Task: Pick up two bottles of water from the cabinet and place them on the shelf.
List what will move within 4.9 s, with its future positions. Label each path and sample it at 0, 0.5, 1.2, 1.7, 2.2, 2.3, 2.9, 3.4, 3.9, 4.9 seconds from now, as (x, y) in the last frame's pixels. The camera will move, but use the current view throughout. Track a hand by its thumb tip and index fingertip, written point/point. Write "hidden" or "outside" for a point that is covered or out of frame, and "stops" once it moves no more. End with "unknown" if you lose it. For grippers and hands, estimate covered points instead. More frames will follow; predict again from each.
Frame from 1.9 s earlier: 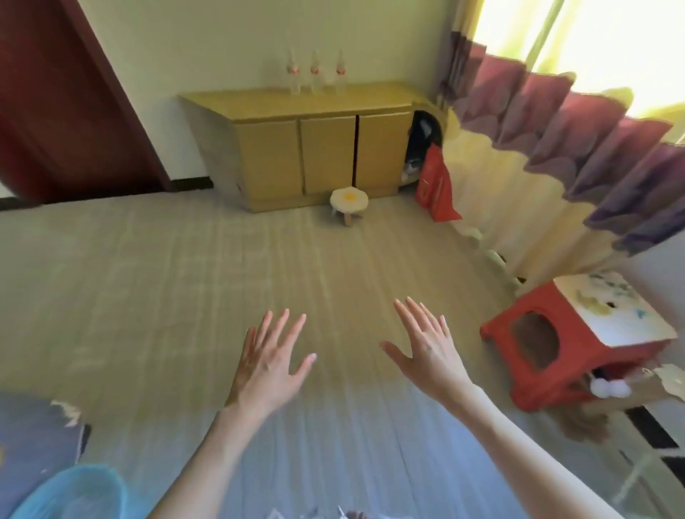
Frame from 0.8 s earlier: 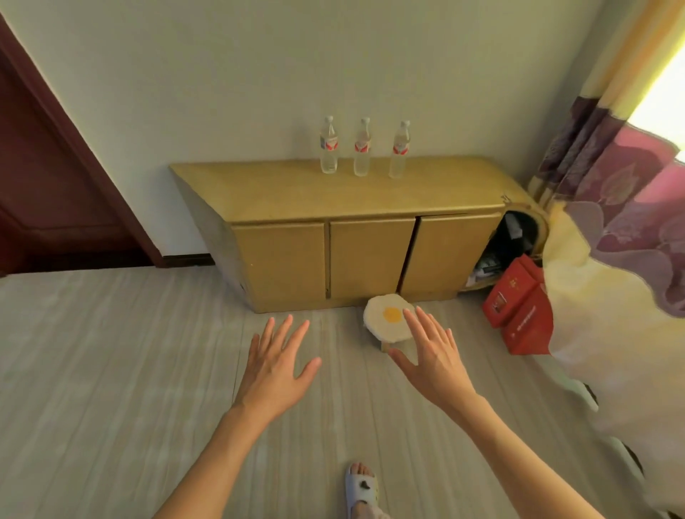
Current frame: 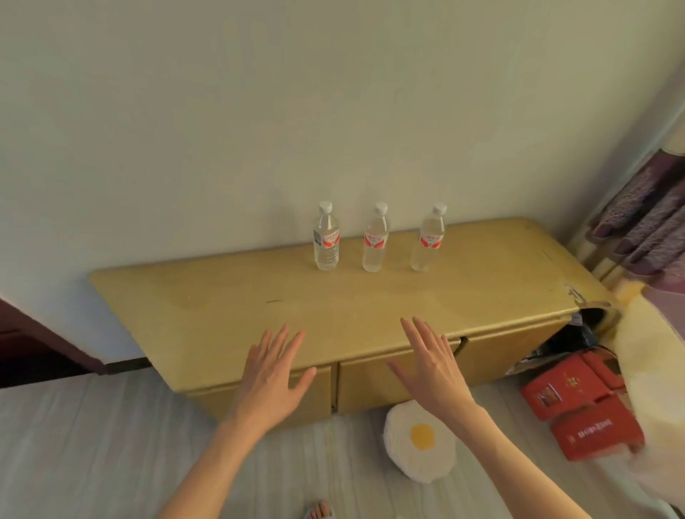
clear water bottle with white cap and red label: (326, 239) (326, 239) (329, 244) (370, 304) outside outside hidden hidden hidden hidden
clear water bottle with white cap and red label: (376, 240) (376, 240) (375, 243) (415, 336) outside outside hidden hidden hidden hidden
left hand: (313, 369)/(300, 324) (323, 245)/(318, 225) (328, 227)/(335, 219) (384, 280)/(393, 273) outside outside unknown
right hand: (387, 355)/(404, 314) (376, 239)/(388, 215) (380, 230)/(381, 219) (431, 301)/(443, 291) outside unknown

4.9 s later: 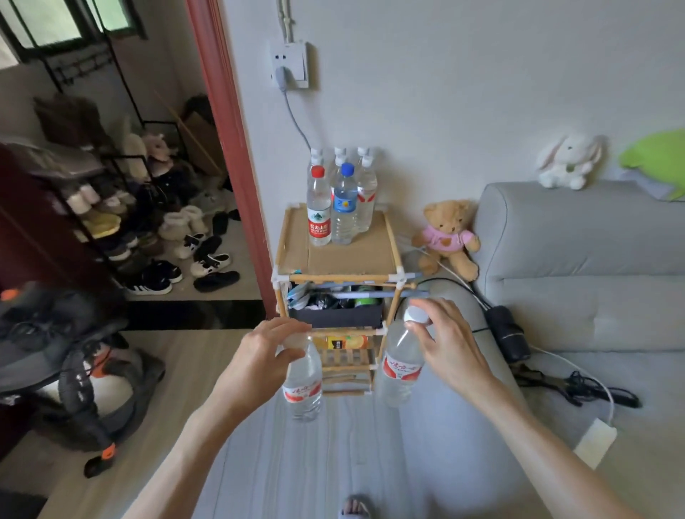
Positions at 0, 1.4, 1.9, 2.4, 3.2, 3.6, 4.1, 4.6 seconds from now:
clear water bottle with white cap and red label: (302, 380) (330, 159) (326, 163) (333, 155) (328, 163) (329, 160) (321, 194) (320, 199)
clear water bottle with white cap and red label: (402, 360) (370, 169) (370, 169) (370, 166) (366, 175) (367, 180) (367, 190) (367, 192)
left hand: (299, 346)/(311, 321) (318, 189)/(329, 177) (309, 189)/(318, 174) (328, 188)/(321, 178) (323, 192)/(315, 181) (327, 209)/(312, 189) (324, 248)/(313, 236) (322, 251)/(312, 242)
right hand: (409, 322)/(410, 301) (382, 180)/(372, 171) (374, 181)/(372, 170) (375, 181)/(375, 170) (367, 201)/(373, 180) (367, 213)/(374, 202) (361, 230)/(369, 225) (360, 230)/(370, 224)

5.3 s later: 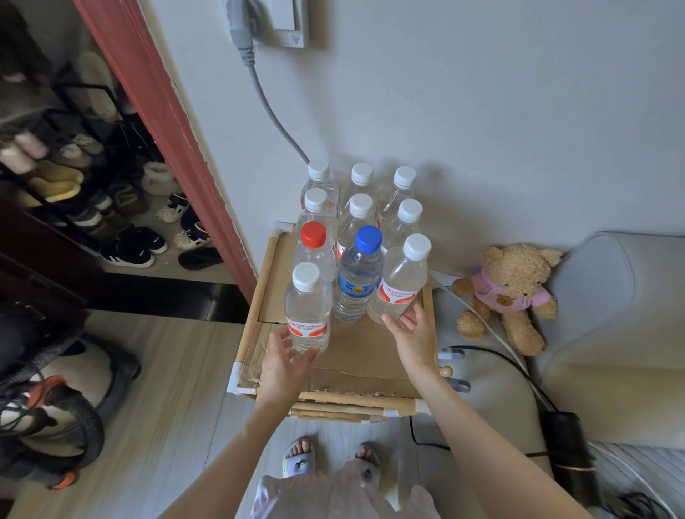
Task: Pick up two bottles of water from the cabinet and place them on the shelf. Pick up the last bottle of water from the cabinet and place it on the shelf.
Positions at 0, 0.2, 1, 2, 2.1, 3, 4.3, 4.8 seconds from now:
clear water bottle with white cap and red label: (399, 282) (399, 281) (392, 296) stops
left hand: (318, 347)/(296, 329) (318, 349)/(294, 327) outside unknown
right hand: (381, 317)/(399, 303) (383, 322)/(406, 304) outside unknown

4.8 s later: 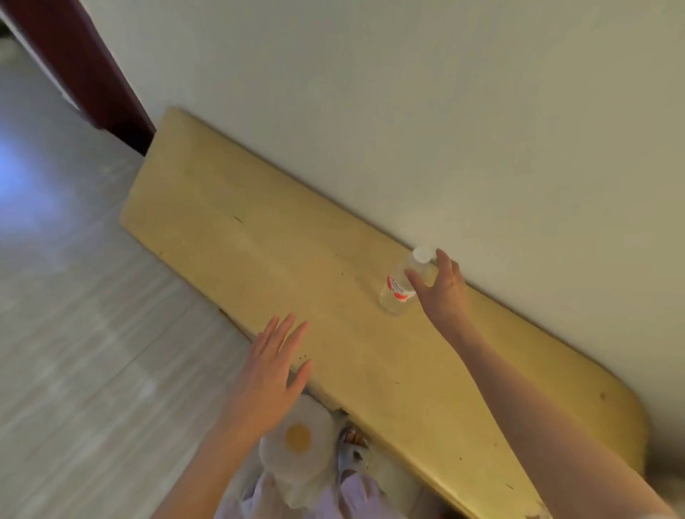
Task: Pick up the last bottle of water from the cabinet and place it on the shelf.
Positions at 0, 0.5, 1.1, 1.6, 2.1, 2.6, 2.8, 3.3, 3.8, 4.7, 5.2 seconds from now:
clear water bottle with white cap and red label: (405, 282) (346, 312) outside hidden hidden hidden hidden hidden hidden hidden hidden
left hand: (312, 359)/(306, 319) (266, 426)/(248, 371) outside unknown
right hand: (408, 272)/(434, 253) (337, 310)/(344, 291) outside unknown

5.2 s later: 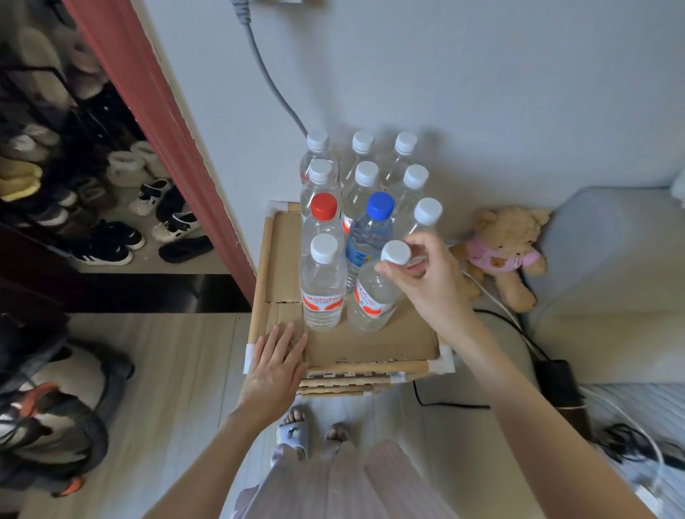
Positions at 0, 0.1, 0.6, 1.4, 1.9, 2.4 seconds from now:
right hand: (372, 266)/(397, 243) (378, 265)/(389, 228) (374, 258)/(397, 244) (372, 315)/(398, 267) (363, 315)/(381, 295) (359, 314)/(374, 295)

